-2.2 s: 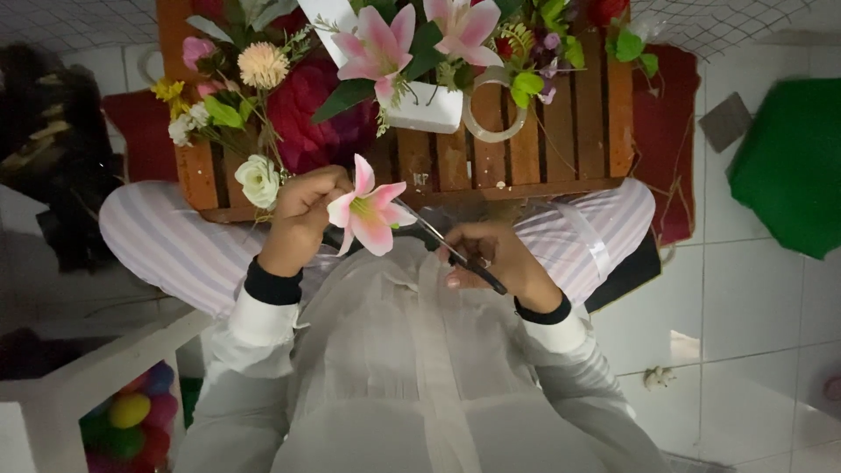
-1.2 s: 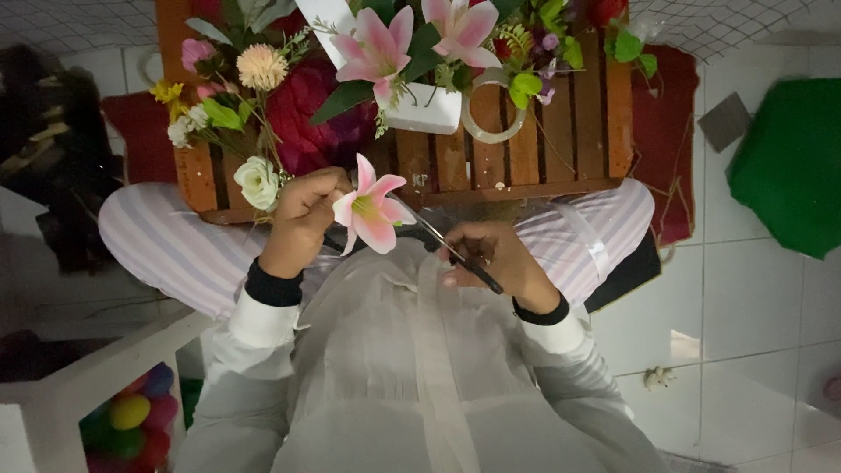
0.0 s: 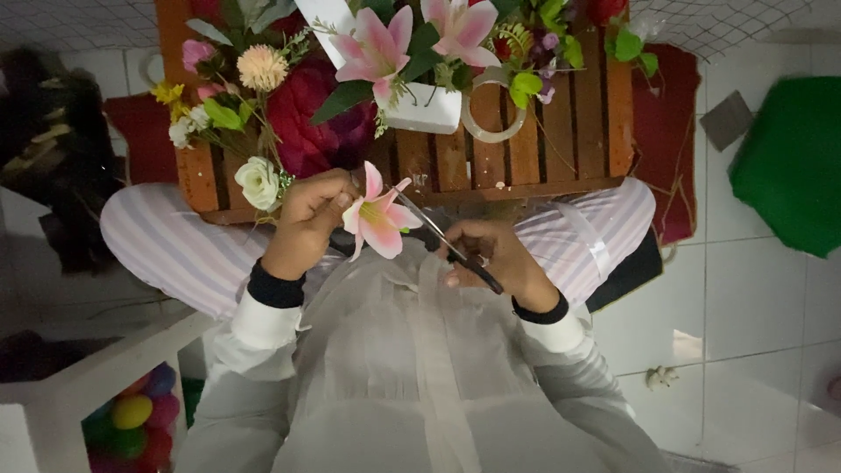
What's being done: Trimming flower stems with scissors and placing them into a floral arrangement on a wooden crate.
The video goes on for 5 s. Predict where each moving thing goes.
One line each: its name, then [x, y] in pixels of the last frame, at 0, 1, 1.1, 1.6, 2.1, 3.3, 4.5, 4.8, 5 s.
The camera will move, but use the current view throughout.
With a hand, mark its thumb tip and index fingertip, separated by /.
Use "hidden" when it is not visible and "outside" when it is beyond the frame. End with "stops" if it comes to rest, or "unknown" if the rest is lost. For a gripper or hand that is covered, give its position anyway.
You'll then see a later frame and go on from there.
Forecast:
pink artificial lily: [374, 212] [365, 208] [366, 208] [365, 209] [364, 210] [365, 209] [363, 209] stops
black-handled scissors: [449, 244] [452, 250] [452, 250] [449, 247] [450, 247] [447, 247] [453, 225] [447, 251] [447, 250]
right hand: [440, 282]/[444, 257] [447, 290]/[451, 263] [445, 288]/[449, 262] [440, 288]/[444, 260] [442, 289]/[446, 261] [438, 284]/[442, 256] [448, 270]/[445, 234] [443, 293]/[436, 263] [441, 292]/[442, 263]

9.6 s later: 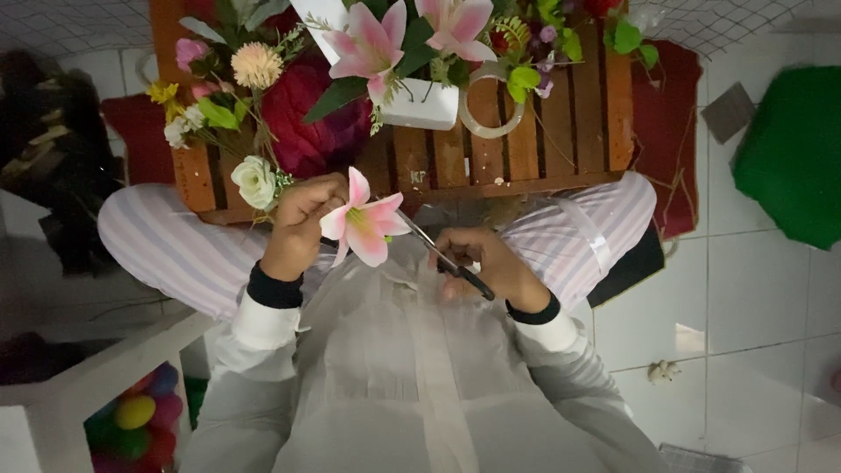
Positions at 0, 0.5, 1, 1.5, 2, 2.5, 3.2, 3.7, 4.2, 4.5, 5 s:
pink artificial lily: [360, 218] [361, 217] [357, 217] [359, 218] [382, 209] [384, 185] [345, 177] [345, 169] [357, 174] stops
black-handled scissors: [442, 254] [442, 257] [443, 257] [449, 232] [459, 171] [470, 169] [492, 177] [436, 250] [433, 245] stops
left hand: [342, 192]/[344, 220] [344, 190]/[341, 220] [341, 191]/[336, 222] [343, 197]/[340, 226] [361, 195]/[373, 201] [428, 251]/[426, 239] [368, 194]/[367, 200] [376, 188]/[372, 193] [392, 199]/[386, 195] stops
right hand: [436, 301]/[434, 269] [434, 295]/[437, 268] [437, 306]/[435, 273] [437, 268]/[445, 253] [416, 224]/[429, 186] [414, 211]/[434, 177] [433, 213]/[453, 187] [415, 290]/[423, 251] stops

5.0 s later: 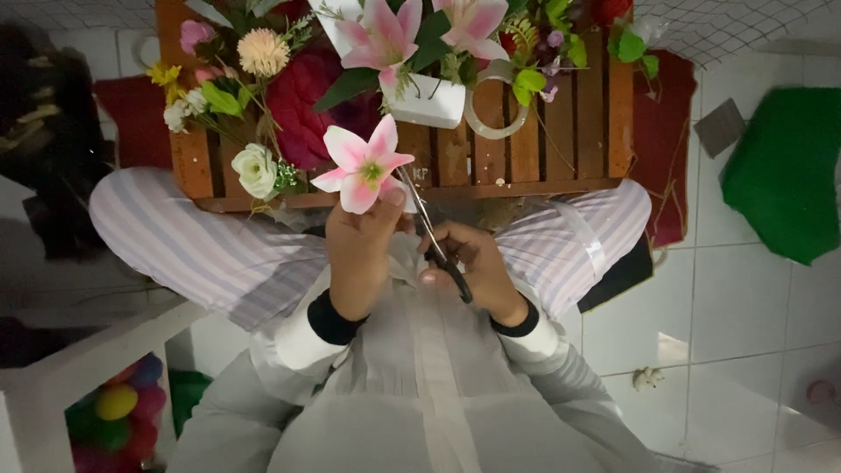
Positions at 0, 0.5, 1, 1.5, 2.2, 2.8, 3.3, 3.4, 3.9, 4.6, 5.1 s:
pink artificial lily: [365, 167] [359, 172] [364, 177] [363, 179] [369, 183] [358, 179] stops

